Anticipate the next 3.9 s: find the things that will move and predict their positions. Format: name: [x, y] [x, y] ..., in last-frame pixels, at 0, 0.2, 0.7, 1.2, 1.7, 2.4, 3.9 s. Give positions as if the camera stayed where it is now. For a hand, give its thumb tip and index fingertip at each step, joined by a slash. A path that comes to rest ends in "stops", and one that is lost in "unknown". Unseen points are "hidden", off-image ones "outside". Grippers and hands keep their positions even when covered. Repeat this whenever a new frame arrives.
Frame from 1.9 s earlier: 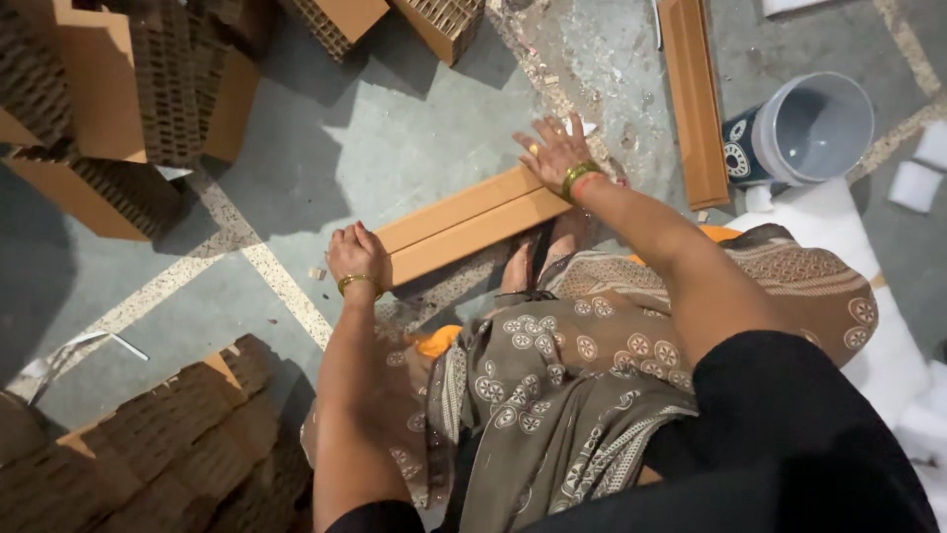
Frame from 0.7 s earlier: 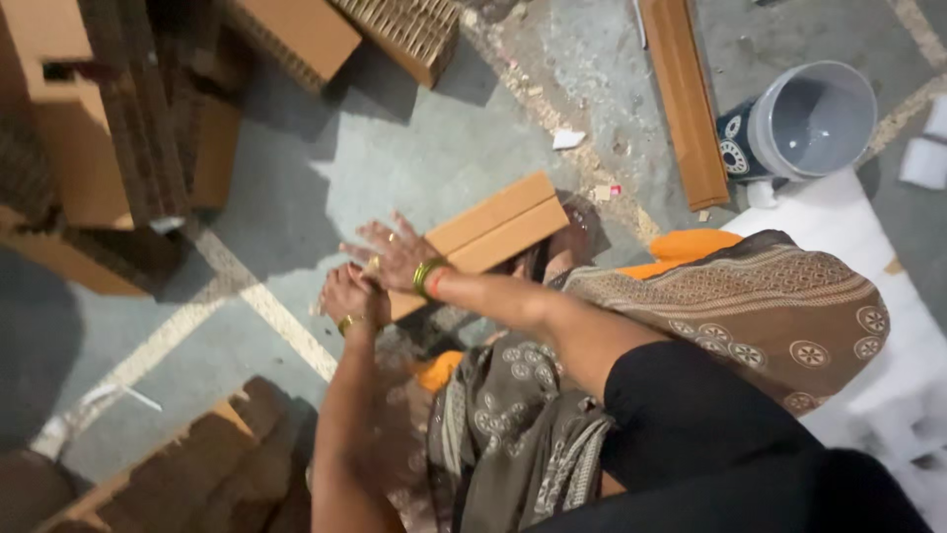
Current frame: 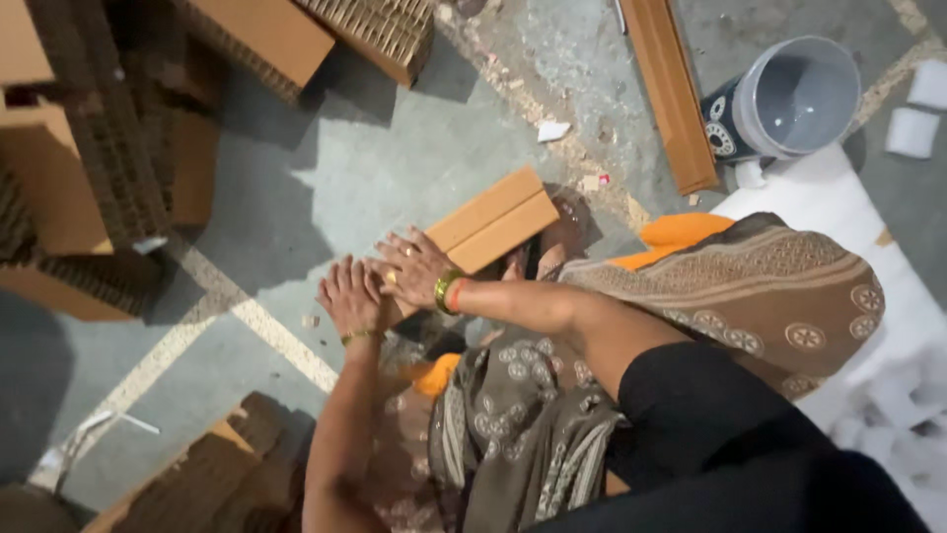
notched honeycomb cardboard block with edge boards: [456, 244] [443, 246] [436, 244] [435, 251] [438, 248] [432, 243] [434, 236]
left hand: [370, 273]/[361, 257] [374, 278]/[354, 256] [379, 270]/[361, 253] [442, 230]/[422, 213] [443, 223]/[425, 206] [345, 275]/[336, 267] [317, 272]/[310, 292]
right hand: [380, 290]/[366, 254] [448, 235]/[438, 203] [476, 200]/[468, 172] [447, 234]/[431, 205] [448, 229]/[434, 202] [497, 187]/[485, 161] [508, 151]/[517, 151]

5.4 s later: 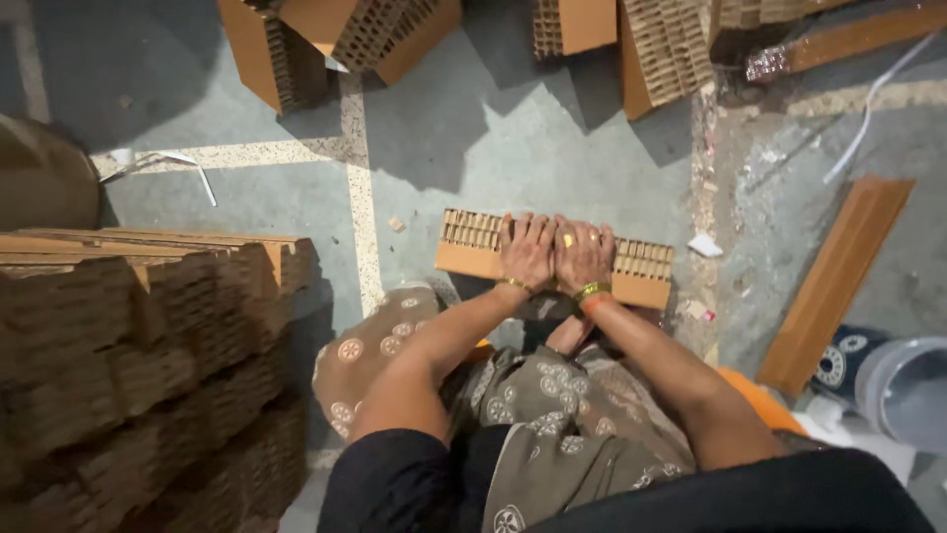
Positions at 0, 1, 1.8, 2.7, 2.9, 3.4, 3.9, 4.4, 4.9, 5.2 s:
notched honeycomb cardboard block with edge boards: [553, 259] [543, 281] [541, 262] [543, 276] [537, 269] [527, 267] [530, 241] [514, 264] [515, 260] [511, 273]
left hand: [553, 250]/[552, 222] [470, 244]/[471, 228] [540, 249]/[542, 227] [472, 242]/[474, 222] [469, 234]/[471, 217] [402, 200]/[394, 208] [371, 187]/[407, 202] [401, 195]/[399, 205] [423, 169]/[416, 171] [481, 201]/[475, 202]
right hand: [556, 246]/[558, 222] [628, 270]/[638, 247] [543, 251]/[547, 224] [622, 265]/[635, 240] [616, 258]/[630, 234] [661, 271]/[652, 273] [686, 266]/[648, 261] [644, 267]/[631, 278] [653, 241]/[652, 238] [585, 239]/[599, 221]

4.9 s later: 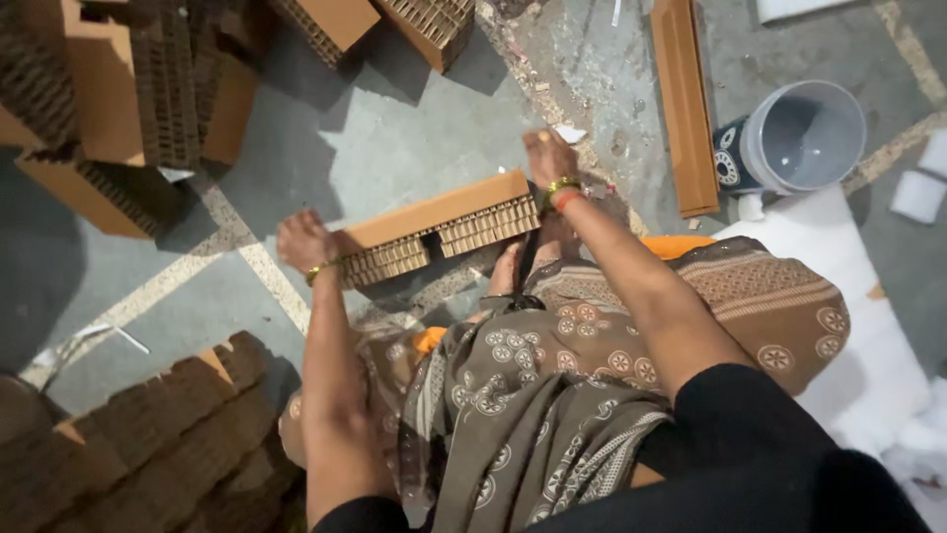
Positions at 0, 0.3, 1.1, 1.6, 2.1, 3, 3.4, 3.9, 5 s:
notched honeycomb cardboard block with edge boards: [432, 230] [435, 241] [424, 241] [426, 236] [434, 249] [426, 242] [434, 239] [429, 240] [427, 223]
left hand: [307, 210]/[306, 216] [371, 203]/[370, 207] [446, 195]/[443, 201] [448, 191]/[445, 196] [333, 238]/[335, 245] [406, 207]/[403, 218] [443, 193]/[440, 201] [417, 204]/[412, 208] [388, 192]/[382, 203]
right hand: [525, 136]/[525, 135] [469, 173]/[470, 151] [449, 190]/[459, 193] [451, 187]/[463, 190] [498, 184]/[505, 187] [464, 186]/[477, 195] [449, 198]/[461, 202] [464, 191]/[476, 196] [460, 170]/[473, 175]

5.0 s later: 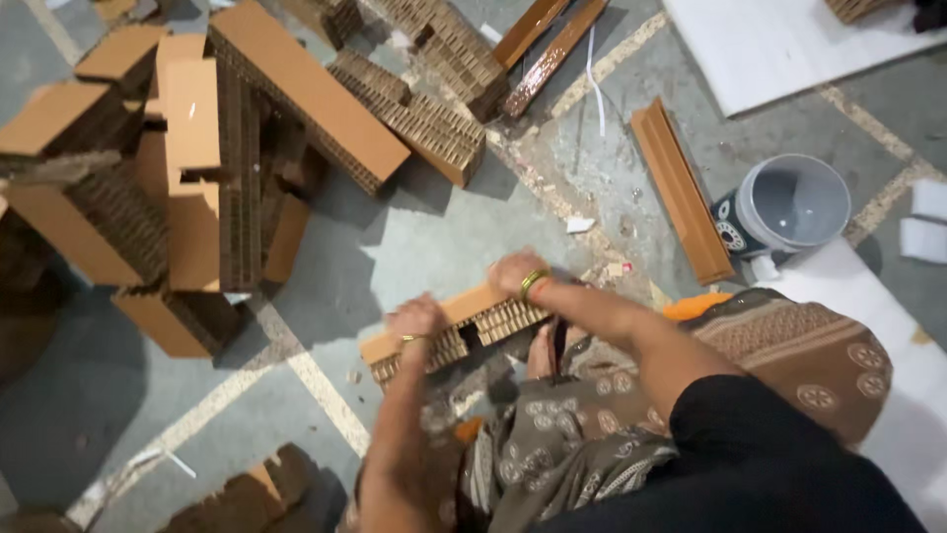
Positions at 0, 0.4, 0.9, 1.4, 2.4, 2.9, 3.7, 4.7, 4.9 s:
notched honeycomb cardboard block with edge boards: [463, 321] [469, 323] [464, 325] [464, 330] [471, 319] [472, 312] [481, 337] [474, 326] [470, 325]
left hand: [426, 295]/[420, 306] [464, 284]/[462, 294] [439, 294]/[433, 304] [379, 324]/[385, 334] [470, 275]/[466, 282] [469, 276]/[465, 285] [394, 330]/[395, 338] [464, 298]/[463, 303] [463, 296]/[458, 301]
right hand: [491, 270]/[503, 275] [471, 286]/[478, 288] [479, 280]/[485, 281] [513, 263]/[511, 260] [473, 276]/[478, 275] [481, 269]/[494, 274] [529, 268]/[536, 271] [470, 300]/[475, 300] [470, 296]/[476, 296]

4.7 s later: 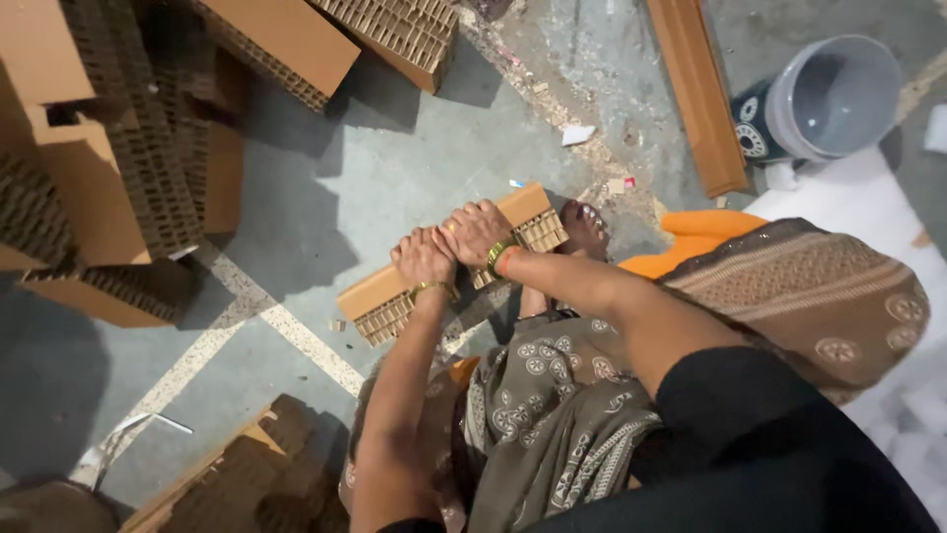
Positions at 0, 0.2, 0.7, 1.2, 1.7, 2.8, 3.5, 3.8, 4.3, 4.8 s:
notched honeycomb cardboard block with edge boards: [451, 264] [447, 261] [445, 270] [445, 258] [433, 231] [664, 363] [570, 290] [472, 401] outside outside
left hand: [436, 231]/[435, 234] [434, 229]/[429, 232] [328, 287]/[339, 293] [314, 277]/[325, 285] [278, 312]/[315, 288] outside outside outside [491, 493]/[461, 499] outside
right hand: [444, 235]/[450, 232] [443, 231]/[450, 226] [508, 191]/[506, 187] [518, 167]/[516, 148] [522, 149]/[508, 150] [620, 323]/[579, 291] [583, 298]/[544, 278] [466, 289]/[437, 284] [470, 397]/[450, 419] [423, 362]/[396, 345]

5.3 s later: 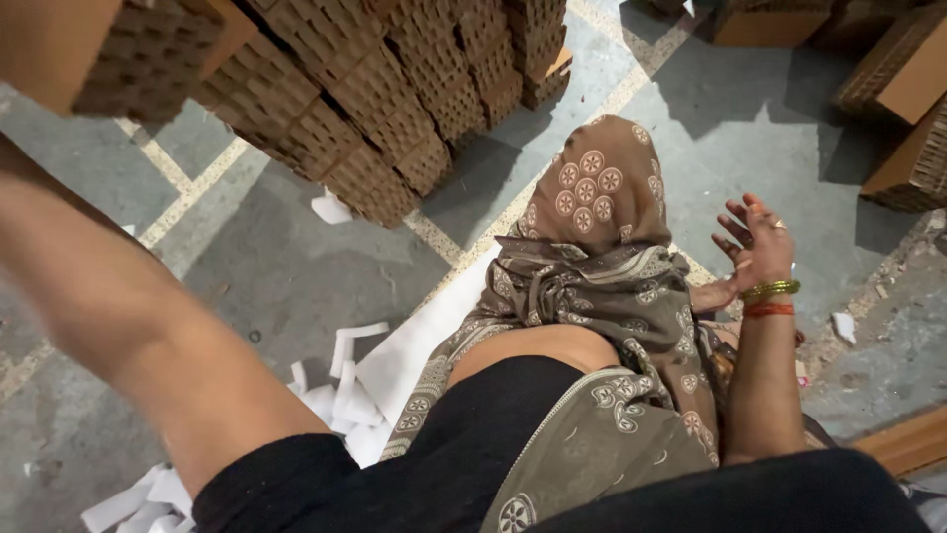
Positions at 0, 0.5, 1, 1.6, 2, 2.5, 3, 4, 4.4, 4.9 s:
notched honeycomb cardboard block with edge boards: [118, 52] [44, 40] hidden hidden hidden hidden hidden hidden hidden hidden
notched honeycomb cardboard block: [913, 166] [913, 166] [913, 166] [913, 166] [913, 166] outside [897, 148] stops
glue-coated brown cardboard edge strip: outside outside outside outside outside outside outside [915, 188] outside outside
left hand: [191, 187]/[169, 159] [294, 240]/[290, 220] [313, 241]/[317, 222] [775, 124]/[805, 142] [839, 229]/[893, 203] [867, 238]/[883, 220] [827, 242]/[828, 239] [810, 273]/[854, 241] [834, 312]/[897, 276] [870, 301]/[909, 272]
right hand: [756, 210]/[749, 201] [727, 235]/[722, 230] [772, 267]/[765, 264] [783, 290]/[785, 284] [837, 296]/[845, 297] [903, 273]/[897, 289] [867, 327]/[865, 324] [831, 328]/[898, 296] [813, 319]/[892, 291] [840, 305]/[886, 293]

